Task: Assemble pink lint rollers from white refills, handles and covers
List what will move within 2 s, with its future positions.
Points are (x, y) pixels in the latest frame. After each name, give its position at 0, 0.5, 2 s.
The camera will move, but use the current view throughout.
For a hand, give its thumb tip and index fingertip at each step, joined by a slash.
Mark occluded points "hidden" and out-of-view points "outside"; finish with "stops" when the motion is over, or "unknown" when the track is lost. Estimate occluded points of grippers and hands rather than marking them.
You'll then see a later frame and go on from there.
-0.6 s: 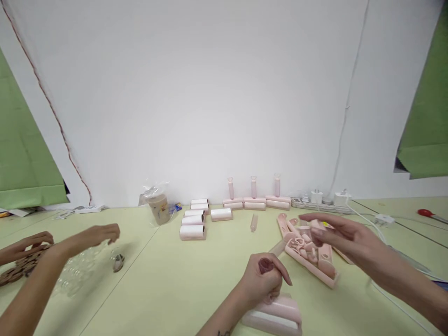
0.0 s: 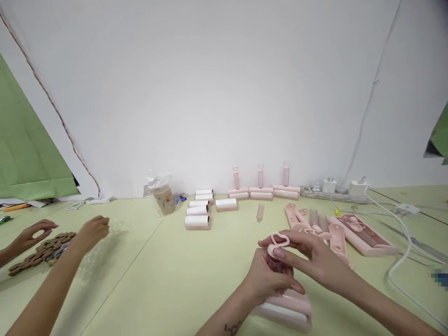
left hand: (312, 295)/(292, 265) (254, 243)/(284, 266) (272, 251)/(280, 264)
right hand: (272, 253)/(266, 250) (272, 259)/(275, 276) unknown

